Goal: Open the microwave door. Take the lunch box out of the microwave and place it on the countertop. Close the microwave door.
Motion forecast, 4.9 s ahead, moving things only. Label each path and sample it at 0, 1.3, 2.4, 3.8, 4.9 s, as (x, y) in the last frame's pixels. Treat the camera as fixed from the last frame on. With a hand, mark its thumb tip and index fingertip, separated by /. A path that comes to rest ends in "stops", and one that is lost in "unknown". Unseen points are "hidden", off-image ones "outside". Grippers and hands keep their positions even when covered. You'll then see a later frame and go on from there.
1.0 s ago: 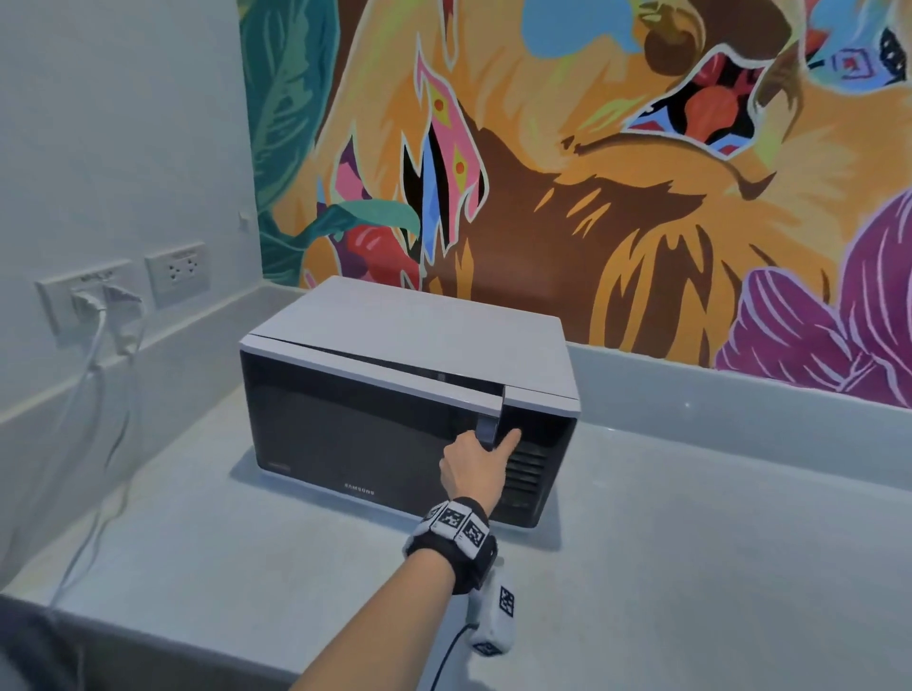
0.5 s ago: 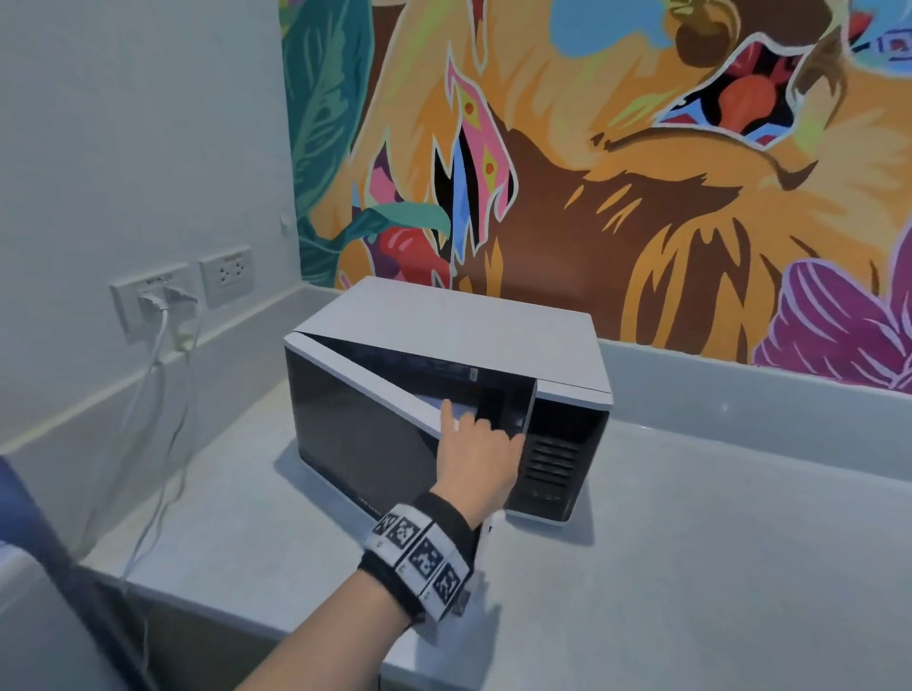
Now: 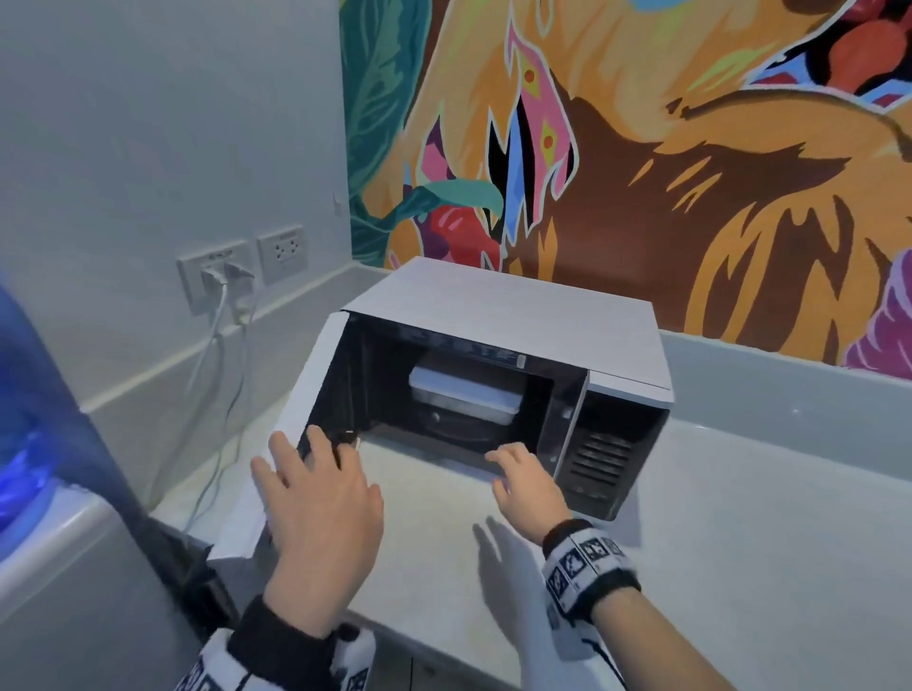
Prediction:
black microwave door with white edge: (302, 435) (266, 439) (266, 439) (386, 456) (445, 407)
white rectangular lunch box: (466, 389) (462, 396) (755, 644) (776, 654) (776, 654)
left hand: (372, 475)/(342, 448) (417, 378)/(410, 383) (676, 628)/(682, 593) (416, 508)/(411, 545) (573, 435)/(564, 438)
right hand: (496, 476)/(487, 454) (504, 399)/(506, 406) (850, 689)/(852, 683) (666, 575)/(689, 545) (586, 379)/(584, 379)

